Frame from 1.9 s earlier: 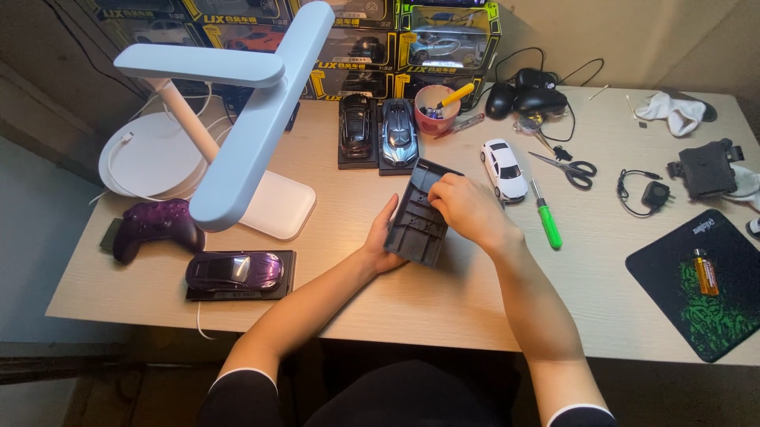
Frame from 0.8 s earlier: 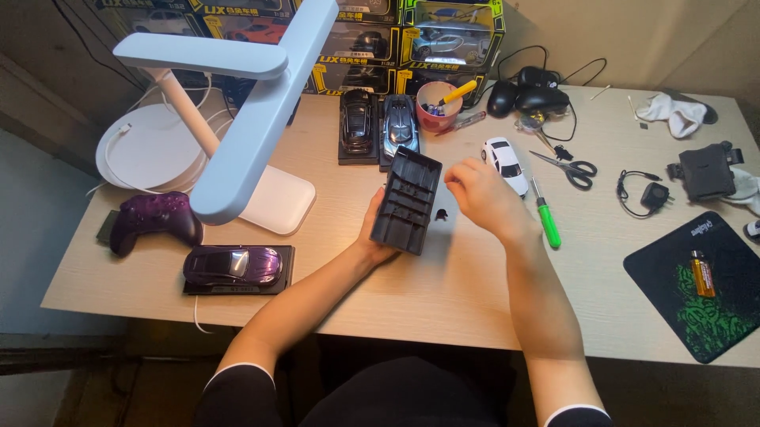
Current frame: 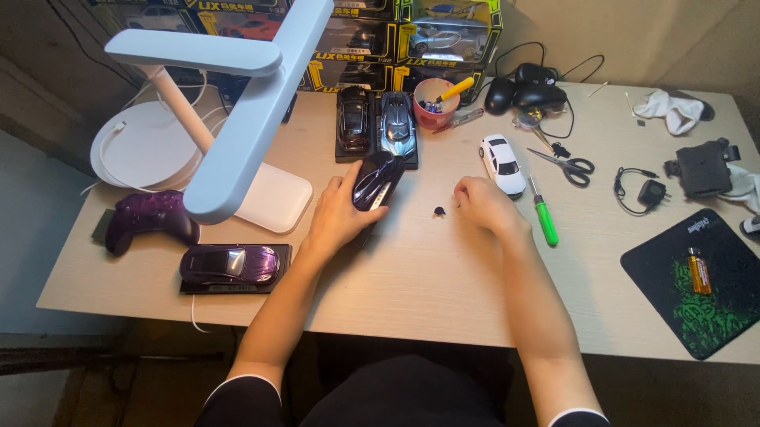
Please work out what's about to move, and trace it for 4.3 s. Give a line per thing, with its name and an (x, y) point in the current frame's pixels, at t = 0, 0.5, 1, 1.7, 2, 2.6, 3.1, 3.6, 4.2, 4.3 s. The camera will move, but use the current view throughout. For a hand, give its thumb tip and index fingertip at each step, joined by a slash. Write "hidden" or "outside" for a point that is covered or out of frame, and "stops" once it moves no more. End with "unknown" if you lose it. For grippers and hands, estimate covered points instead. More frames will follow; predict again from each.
black rectangular display base: (382, 193) (371, 203) (345, 201) stops
dark blue model car: (374, 180) (364, 188) (366, 195) (367, 195) (367, 194) (381, 181) (379, 187) (418, 217) (427, 201) (427, 198)
green-handled screwdriver: (541, 211) (541, 211) (541, 211) (541, 211) (541, 211) (541, 211) (541, 211) (541, 210) (585, 171) (596, 155)
small black plastic fastener: (438, 212) (442, 201) (452, 186) (458, 178) stops
left hand: (385, 211)/(359, 164) (365, 220)/(349, 169) (360, 226)/(356, 176) (362, 228)/(355, 180) (364, 223)/(354, 180) (375, 183)/(385, 180) (360, 176)/(402, 184) (405, 197)/(437, 220) (412, 183)/(444, 205) (413, 181)/(446, 203)
right hand: (460, 192)/(458, 196) (436, 209)/(435, 202) (448, 190)/(447, 184) (458, 183)/(459, 175) (460, 180)/(463, 169) (461, 179)/(469, 165) (472, 166)/(477, 162) (543, 221)/(558, 216) (607, 171)/(600, 182) (622, 147)/(619, 158)

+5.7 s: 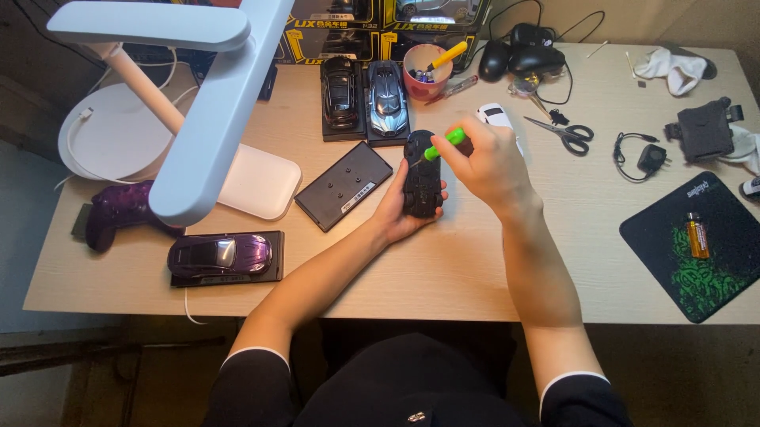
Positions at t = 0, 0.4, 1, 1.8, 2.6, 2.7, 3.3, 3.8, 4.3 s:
right hand: (438, 132)/(452, 142) (460, 149)/(454, 142) (445, 138)/(453, 137) (452, 137)/(465, 142) (456, 142)/(469, 132) (448, 144)/(466, 128) (462, 143)/(464, 130) (463, 140)/(468, 135) (460, 131)/(472, 127)

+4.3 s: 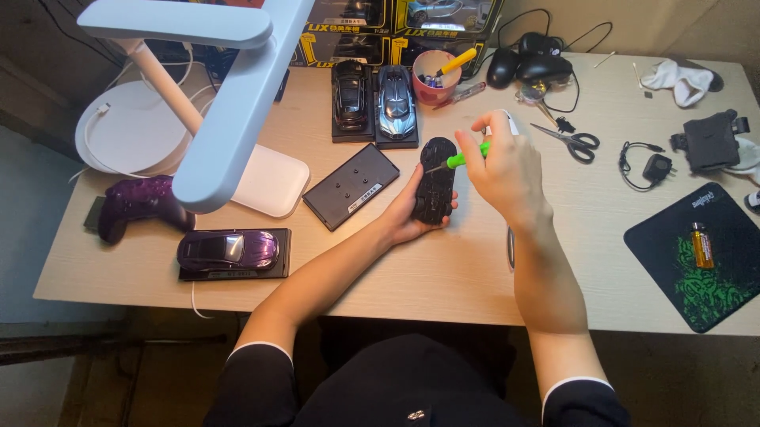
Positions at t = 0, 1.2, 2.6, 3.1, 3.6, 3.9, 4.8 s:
dark blue model car: (435, 181) (435, 182) (443, 183) (425, 171) (426, 171) (424, 170) (437, 166)
green-handled screwdriver: (456, 160) (455, 159) (436, 170) (471, 146) (465, 160) (459, 164) (449, 165)
left hand: (420, 161)/(453, 189) (420, 161)/(452, 188) (425, 163)/(452, 183) (405, 157)/(440, 175) (399, 157)/(436, 172) (398, 157)/(437, 172) (438, 180)/(427, 169)
right hand: (468, 135)/(481, 131) (458, 151)/(470, 141) (435, 169)/(442, 173) (468, 151)/(467, 155) (465, 164)/(466, 169) (461, 169)/(462, 176) (446, 177)/(454, 172)

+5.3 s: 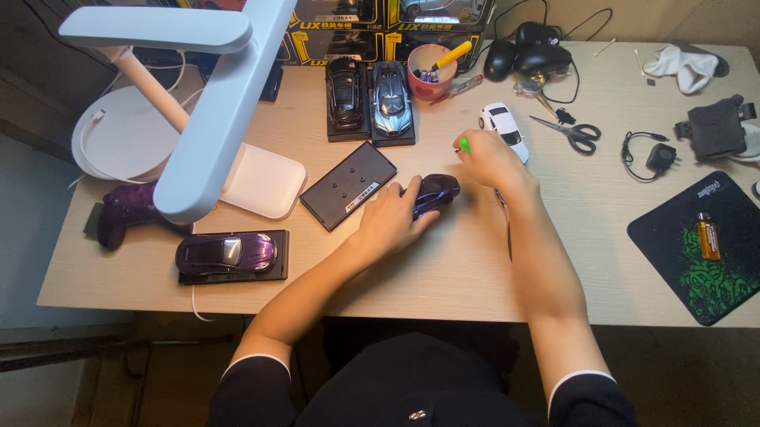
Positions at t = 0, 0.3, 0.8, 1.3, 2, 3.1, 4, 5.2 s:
black rectangular display base: (348, 185) (348, 185) (348, 185) (362, 179) (393, 152) (366, 189) (374, 187) (368, 187)
dark blue model car: (425, 197) (429, 204) (426, 212) (426, 212) (426, 212) (426, 212) (426, 212) (443, 217)
green-handled screwdriver: (463, 145) (484, 133) (487, 134) (483, 136) (415, 180) (469, 163) (470, 164) (490, 161)
left hand: (437, 213)/(418, 179) (439, 224)/(434, 183) (421, 197)/(400, 164) (374, 197)/(349, 166) (364, 130)/(405, 135) (359, 177)/(353, 168) (360, 169)/(362, 159) (453, 233)/(458, 211)
right hand: (466, 152)/(460, 147) (479, 137)/(472, 131) (481, 138)/(475, 131) (478, 138)/(471, 130) (400, 176)/(396, 174) (455, 170)/(454, 160) (456, 171)/(454, 160) (483, 163)/(473, 155)

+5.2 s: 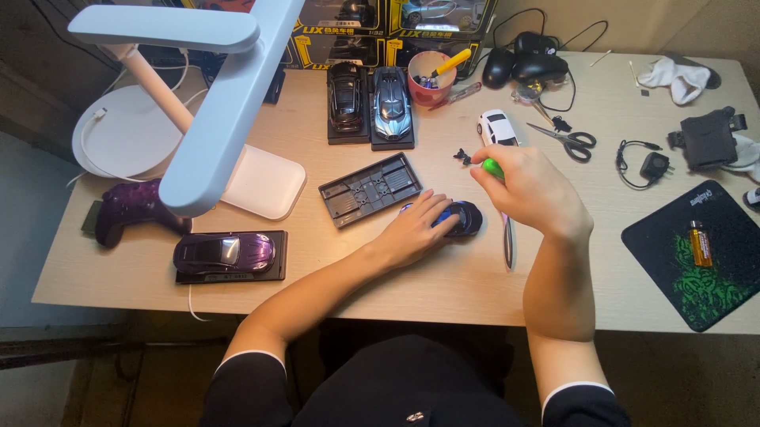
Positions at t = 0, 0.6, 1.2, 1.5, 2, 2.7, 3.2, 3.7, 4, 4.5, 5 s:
dark blue model car: (442, 219) (448, 232) (436, 196) (428, 190) (421, 186) (423, 186) stops
green-handled screwdriver: (488, 166) (488, 168) (518, 150) (488, 160) (468, 164) (465, 164) (462, 170) (471, 171) (468, 171) (474, 174) (475, 173)
left hand: (450, 237)/(456, 215) (458, 253)/(455, 215) (422, 177)/(451, 195) (405, 175)/(444, 192) (396, 172)/(437, 185) (402, 174)/(442, 189) (404, 174)/(444, 192) (408, 176)/(447, 198) stops
right hand: (481, 168)/(471, 160) (481, 170)/(471, 162) (498, 151)/(503, 137) (486, 150)/(497, 152) (467, 151)/(474, 156) (460, 145)/(480, 167) (467, 158)/(472, 166) (472, 160)/(483, 160) (468, 159)/(484, 159) (477, 160)/(488, 161) (487, 163)/(492, 148)

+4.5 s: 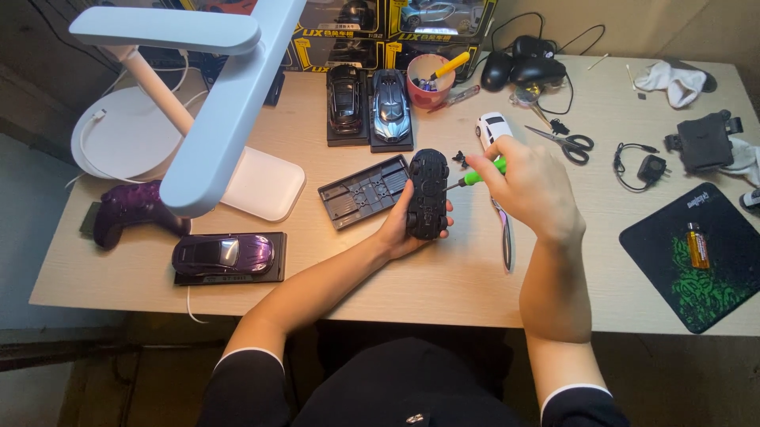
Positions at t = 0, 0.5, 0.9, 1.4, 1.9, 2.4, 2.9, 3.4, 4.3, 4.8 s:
right hand: (478, 162)/(489, 164) (488, 165)/(493, 151) (489, 159)/(494, 148) (479, 167)/(493, 143) (479, 163)/(492, 143) (477, 174)/(489, 146) (474, 171)/(491, 148) (481, 153)/(491, 152) (474, 160)/(490, 143) (480, 165)/(491, 143)

